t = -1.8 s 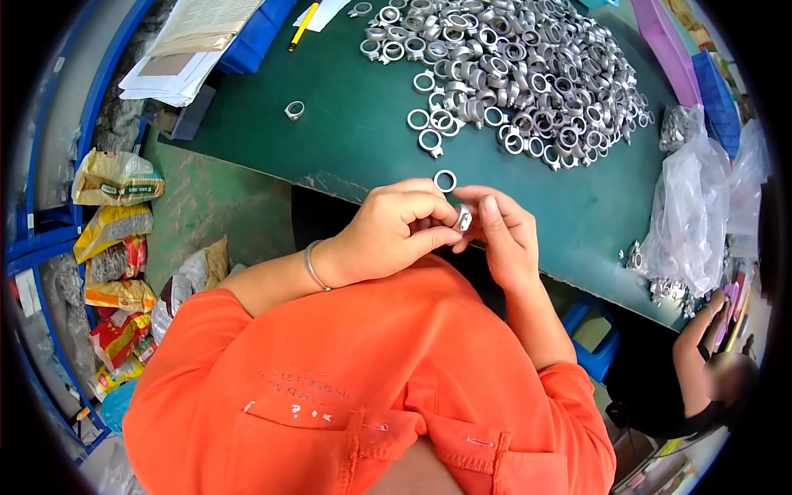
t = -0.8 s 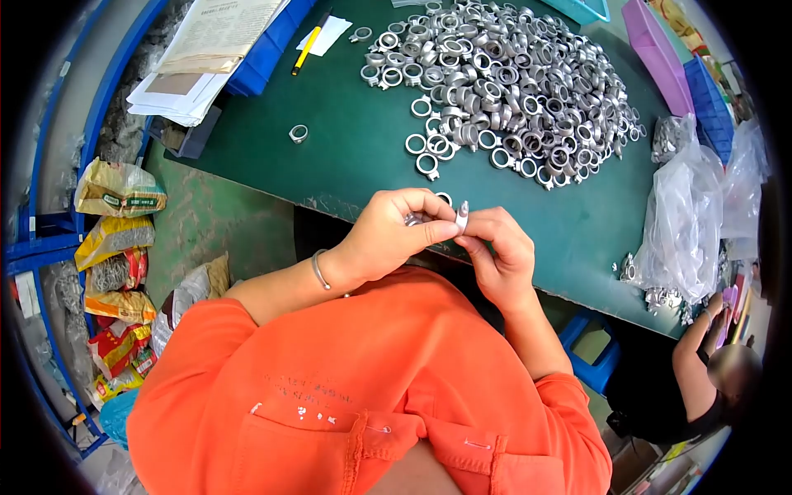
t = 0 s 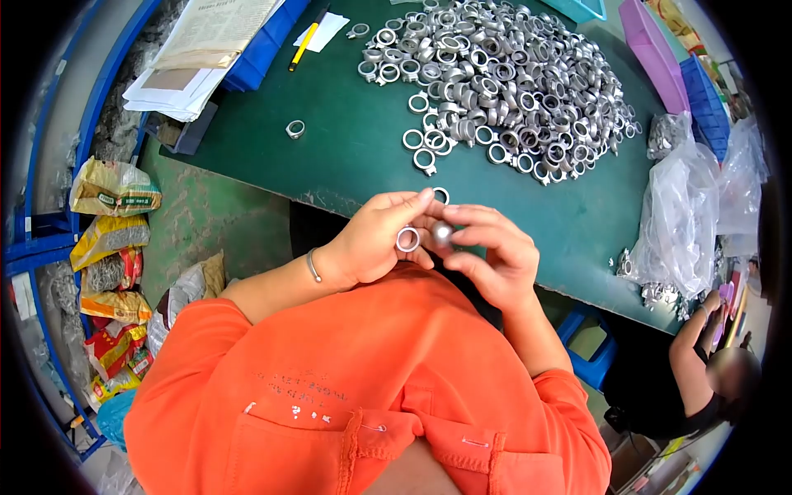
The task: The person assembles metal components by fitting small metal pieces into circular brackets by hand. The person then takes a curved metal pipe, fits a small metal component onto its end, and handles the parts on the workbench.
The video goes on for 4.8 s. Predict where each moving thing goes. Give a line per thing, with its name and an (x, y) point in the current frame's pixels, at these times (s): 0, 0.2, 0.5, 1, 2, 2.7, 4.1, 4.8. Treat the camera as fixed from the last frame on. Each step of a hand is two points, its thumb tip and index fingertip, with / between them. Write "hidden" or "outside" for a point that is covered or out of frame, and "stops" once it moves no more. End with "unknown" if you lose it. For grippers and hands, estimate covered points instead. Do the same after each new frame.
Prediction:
silver metal ring bracket: (497, 152) (497, 154) (469, 193) (459, 219) hidden hidden hidden hidden
silver metal ring bracket: (525, 162) (525, 162) (525, 162) (525, 162) (514, 180) (464, 230) (390, 214) (396, 220)
silver metal ring bracket: (423, 158) (423, 158) (423, 158) (423, 158) (423, 158) (423, 158) (444, 207) (451, 220)
left hand: (428, 188)/(452, 213) (437, 218)/(441, 222) (434, 213)/(437, 213) (440, 227)/(447, 223) (394, 241)/(401, 249) (433, 262)/(437, 256) (430, 223)/(433, 216) (437, 230)/(436, 219)
right hand: (451, 248)/(457, 241) (500, 168)/(504, 155) (468, 209)/(472, 199) (448, 236)/(480, 224) (522, 194)/(521, 179) (464, 240)/(472, 235) (441, 227)/(443, 213) (456, 229)/(470, 230)

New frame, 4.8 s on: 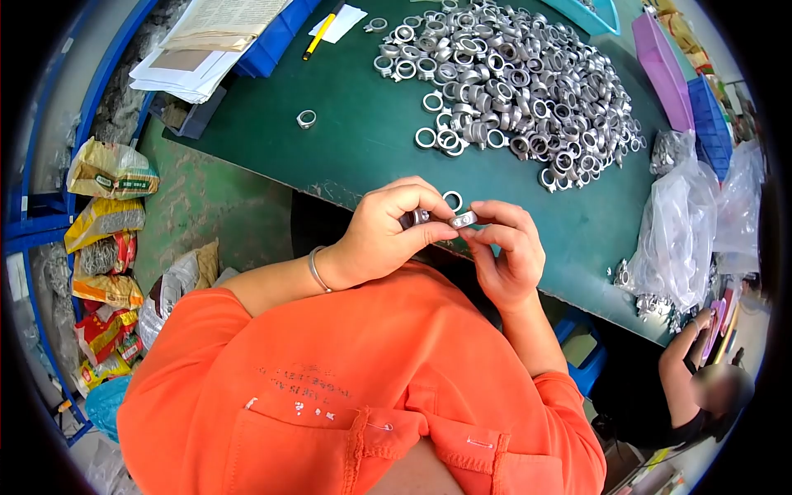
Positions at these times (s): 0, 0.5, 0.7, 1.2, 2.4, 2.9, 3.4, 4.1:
silver metal ring bracket: (463, 220) (391, 257) hidden hidden hidden hidden hidden hidden
silver metal ring bracket: (448, 139) (447, 141) (452, 160) (464, 211) hidden hidden (446, 229) (432, 240)
silver metal ring bracket: hidden hidden hidden hidden hidden (517, 225) (485, 236) (457, 255)
left hand: (449, 230)/(449, 218) (396, 248)/(408, 254) (411, 217)/(420, 222) (450, 247)/(442, 230) (431, 202)/(431, 211) (453, 199)/(463, 202) (479, 240)/(480, 239) (459, 208)/(469, 227)
right hand: (467, 230)/(483, 232) (449, 153)/(451, 143) (459, 173)/(462, 166) (465, 226)/(468, 217) (487, 210)/(486, 188) (514, 234)/(523, 226) (480, 249)/(486, 245) (468, 268)/(475, 259)

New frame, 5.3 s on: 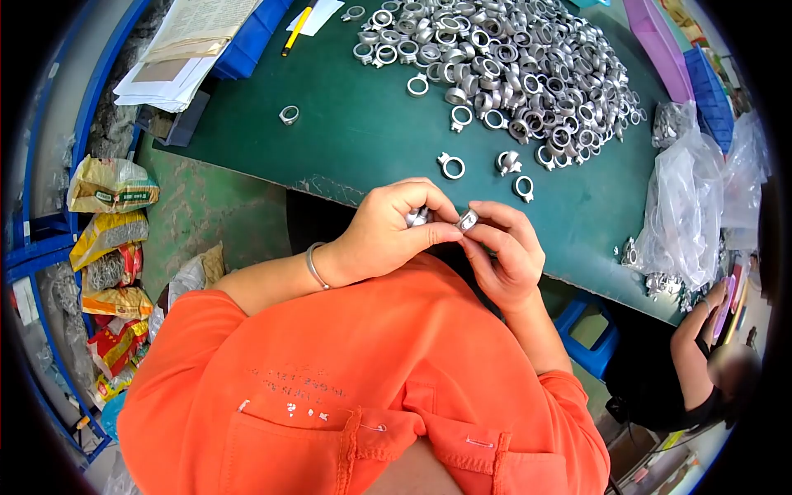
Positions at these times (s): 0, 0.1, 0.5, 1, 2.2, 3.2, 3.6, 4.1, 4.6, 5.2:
silver metal ring bracket: (467, 222) (468, 220) (419, 237) hidden hidden hidden hidden hidden hidden hidden
silver metal ring bracket: (507, 162) (507, 162) (508, 162) (467, 203) (464, 237) (455, 261) hidden hidden hidden hidden
silver metal ring bracket: (523, 187) (523, 187) (523, 187) (523, 187) (523, 187) (523, 187) (526, 193) (478, 243) (467, 249) (465, 253)
left hand: (453, 233)/(452, 221) (450, 231)/(452, 220) (436, 200)/(444, 211) (452, 215)/(453, 215) (454, 252)/(454, 243) (432, 241)/(446, 252) (432, 215)/(431, 213) (453, 267)/(456, 254) (450, 250)/(456, 250) (453, 270)/(456, 262)
right hand: (462, 233)/(471, 224) (465, 232)/(472, 222) (511, 170)/(512, 153) (466, 217)/(478, 198) (469, 231)/(468, 222) (455, 276)/(461, 276) (514, 203)/(525, 207) (471, 263)/(501, 249) (459, 268)/(502, 252) (462, 268)/(473, 236)

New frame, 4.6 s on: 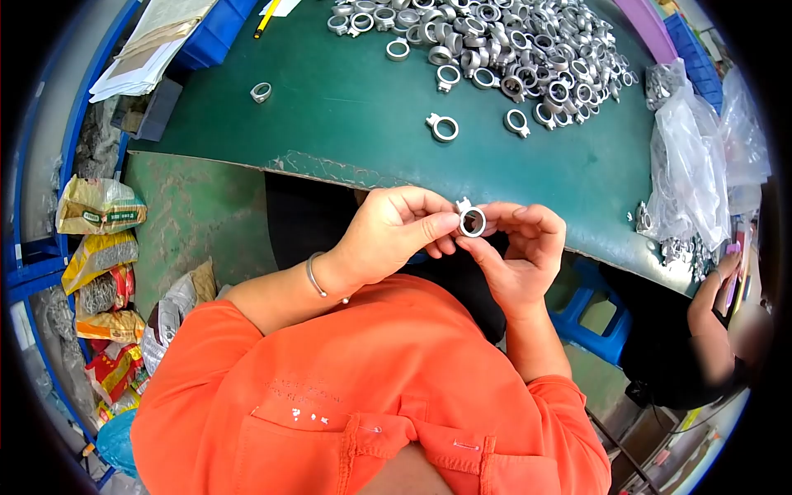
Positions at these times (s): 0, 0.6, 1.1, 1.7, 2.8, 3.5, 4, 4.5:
silver metal ring bracket: (444, 129) (444, 129) (444, 129) (444, 129) (444, 129) (444, 129) (444, 129) (470, 176)
silver metal ring bracket: (471, 220) (470, 226) (515, 57) hidden hidden hidden hidden hidden
silver metal ring bracket: (516, 121) (516, 121) (516, 121) (516, 121) (527, 174) (472, 219) (468, 219) (536, 166)
left hand: (452, 217)/(459, 219) (459, 241)/(461, 230) (421, 127)/(418, 113) (409, 120)/(408, 105) (452, 188)/(452, 167) (452, 210)/(457, 210) (450, 211)/(459, 201) (432, 179)/(437, 170)
right hand: (465, 240)/(515, 211) (468, 239)/(478, 200) (509, 53)/(507, 41) (390, 37)/(379, 7) (520, 184)/(536, 179) (460, 239)/(476, 211) (464, 233)/(478, 204) (480, 195)/(477, 177)

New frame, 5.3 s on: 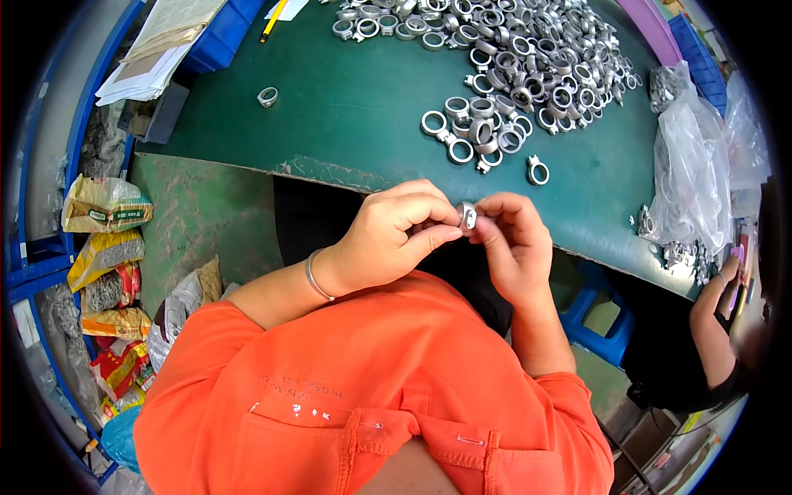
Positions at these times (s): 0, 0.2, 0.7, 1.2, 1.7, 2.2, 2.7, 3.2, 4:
silver metal ring bracket: (467, 218) (471, 226) (442, 239) hidden hidden hidden hidden hidden hidden
silver metal ring bracket: (490, 157) (490, 157) (490, 157) (491, 160) (467, 214) (466, 221) (433, 244) hidden hidden
silver metal ring bracket: hidden hidden hidden hidden (489, 161) (489, 161) (489, 161) (470, 214) (477, 213)
left hand: (451, 232)/(454, 221) (455, 237)/(455, 230) (441, 251)/(444, 217) (426, 238)/(440, 227) (450, 227)/(456, 219) (446, 232)/(446, 222) (421, 249)/(419, 245) (448, 232)/(454, 212) (457, 230)/(462, 221)
right hand: (477, 219)/(479, 206) (476, 228)/(469, 203) (459, 256)/(462, 238) (499, 165)/(501, 152) (462, 230)/(471, 220) (482, 226)/(480, 202) (482, 219)/(484, 204) (468, 226)/(487, 213) (483, 225)/(493, 186)

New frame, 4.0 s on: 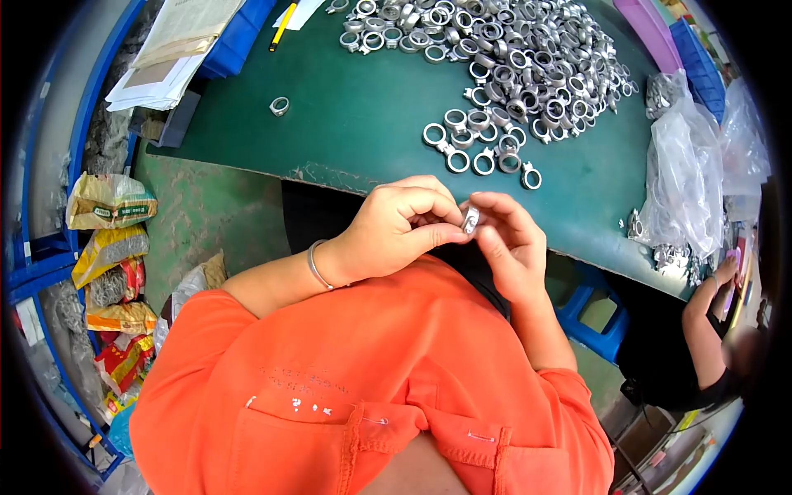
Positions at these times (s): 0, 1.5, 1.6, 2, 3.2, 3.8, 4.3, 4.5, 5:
silver metal ring bracket: (470, 220) (432, 185) hidden hidden hidden hidden hidden hidden hidden
silver metal ring bracket: (484, 163) (486, 188) (477, 187) (432, 181) hidden hidden hidden hidden hidden
silver metal ring bracket: (509, 162) (509, 162) (509, 162) (511, 165) (471, 183) (435, 211) (432, 211) hidden hidden
silver metal ring bracket: hidden hidden hidden hidden (513, 137) (490, 166) (472, 177) (474, 176) (480, 188)
left hand: (453, 234)/(457, 227) (462, 197)/(461, 188) (461, 179)/(464, 186) (458, 187)/(459, 190) (453, 175)/(459, 176) (459, 177)/(459, 184) (459, 176)/(461, 185) (461, 186)/(463, 188) (463, 194)/(464, 195)
right hand: (476, 230)/(485, 196) (493, 197)/(498, 170) (481, 206)/(490, 187) (519, 166)/(530, 160) (471, 195)/(480, 172) (495, 169)/(502, 165) (471, 200)/(482, 185) (477, 193)/(482, 172) (489, 181)/(477, 174)

